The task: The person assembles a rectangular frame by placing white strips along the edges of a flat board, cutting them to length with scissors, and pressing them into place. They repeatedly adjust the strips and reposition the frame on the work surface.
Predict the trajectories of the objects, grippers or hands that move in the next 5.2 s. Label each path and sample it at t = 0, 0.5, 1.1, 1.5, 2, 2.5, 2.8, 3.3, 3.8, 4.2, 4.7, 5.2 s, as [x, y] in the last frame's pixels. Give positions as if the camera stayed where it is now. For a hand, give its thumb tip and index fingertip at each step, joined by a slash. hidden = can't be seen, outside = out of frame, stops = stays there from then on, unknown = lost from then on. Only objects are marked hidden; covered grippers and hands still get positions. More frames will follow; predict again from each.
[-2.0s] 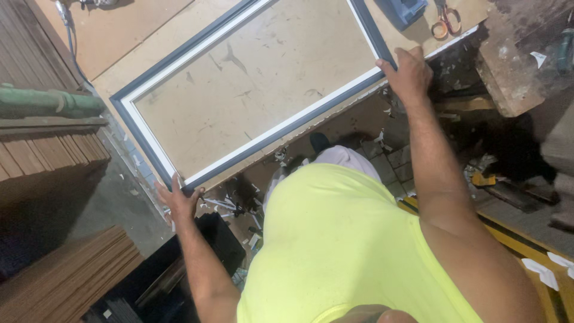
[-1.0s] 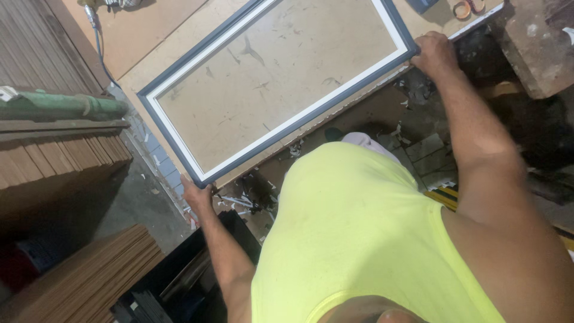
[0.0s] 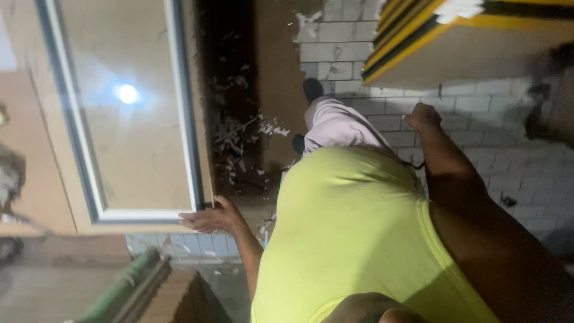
left hand: [215, 192]/[182, 213] [347, 109]/[333, 79] [547, 85]/outside outside outside outside outside outside outside outside outside outside
right hand: [400, 116]/[415, 113] [448, 178]/[455, 180] [566, 204]/[564, 211] outside/[572, 175] outside outside outside outside outside outside outside outside

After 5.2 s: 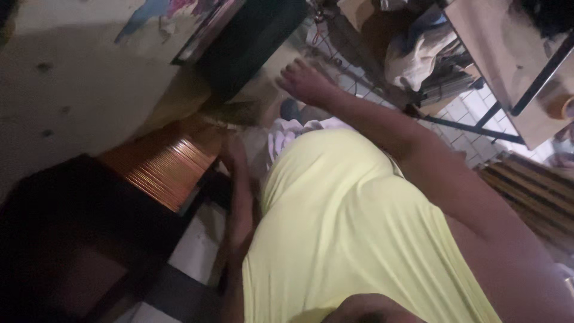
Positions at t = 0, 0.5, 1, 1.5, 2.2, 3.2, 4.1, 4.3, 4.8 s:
clear glass pane: [256, 103] [309, 110] [445, 172] [531, 222] outside outside outside outside outside
left hand: [235, 132]/[231, 132] [271, 140]/[264, 130] [392, 142]/[393, 130] [491, 174]/[494, 170] outside outside outside outside outside
right hand: [296, 93]/[284, 81] [348, 132]/[346, 130] [470, 218]/[473, 217] [549, 277]/[546, 279] outside outside outside outside outside

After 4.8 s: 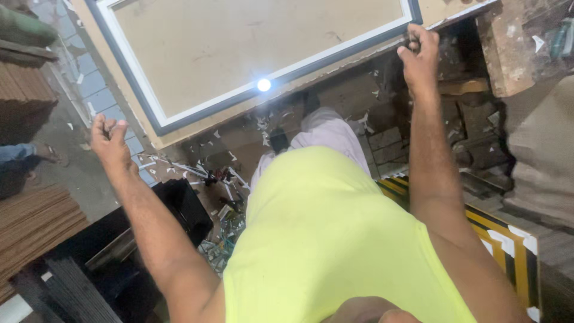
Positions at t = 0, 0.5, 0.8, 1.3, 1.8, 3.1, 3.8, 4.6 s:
dark grey rectangular frame with white inner border: [256, 27] [256, 27] [256, 27] [256, 27] [256, 27] [271, 21] [268, 21] [276, 38]
clear glass pane: [251, 63] [255, 37] [256, 35] [276, 31] [271, 24] [265, 21] [263, 22] [273, 36]
left hand: [125, 127]/[103, 117] [141, 89]/[121, 75] [145, 88]/[126, 77] [156, 89]/[131, 81] [164, 75]/[133, 69] [165, 131]/[156, 130] [160, 131]/[154, 130] [166, 134]/[157, 133]
right hand: [400, 54]/[408, 33] outside outside outside outside [408, 21]/[414, 16] [412, 13]/[414, 9] [415, 19]/[419, 12]

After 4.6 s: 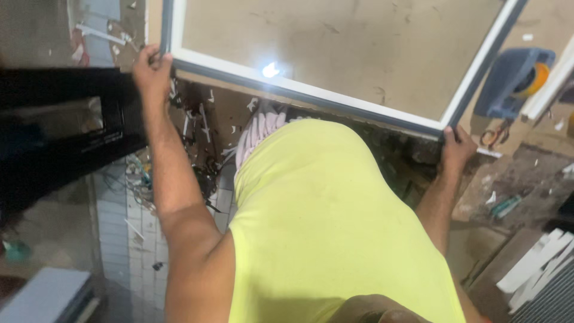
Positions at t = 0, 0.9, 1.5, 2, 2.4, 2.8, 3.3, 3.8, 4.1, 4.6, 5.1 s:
dark grey rectangular frame with white inner border: [336, 40] [339, 28] [334, 25] [338, 33] [338, 32] [338, 24] [359, 22] [392, 18] stops
clear glass pane: [336, 40] [338, 28] [334, 25] [338, 33] [339, 32] [338, 24] [359, 22] [392, 18] stops
long white strip: hidden hidden hidden hidden hidden hidden hidden hidden [547, 108] [498, 90] [307, 82]
left hand: [168, 55]/[158, 46] [168, 52]/[164, 46] [174, 73]/[157, 47] [172, 67]/[163, 53] [173, 68]/[161, 51] [167, 70]/[156, 48] [180, 65]/[164, 52] [281, 103]/[260, 89] [355, 79]/[354, 61] [470, 32]/[478, 45] [203, 45]/[153, 35]
right hand: [448, 127]/[454, 125] [454, 127]/[458, 120] [431, 141]/[451, 126] [438, 143]/[450, 134] [438, 140]/[449, 134] [442, 140]/[451, 133] [441, 144]/[457, 132] [531, 107]/[536, 115] [544, 109]/[549, 114] [527, 138]/[530, 132] [448, 122]/[459, 120]

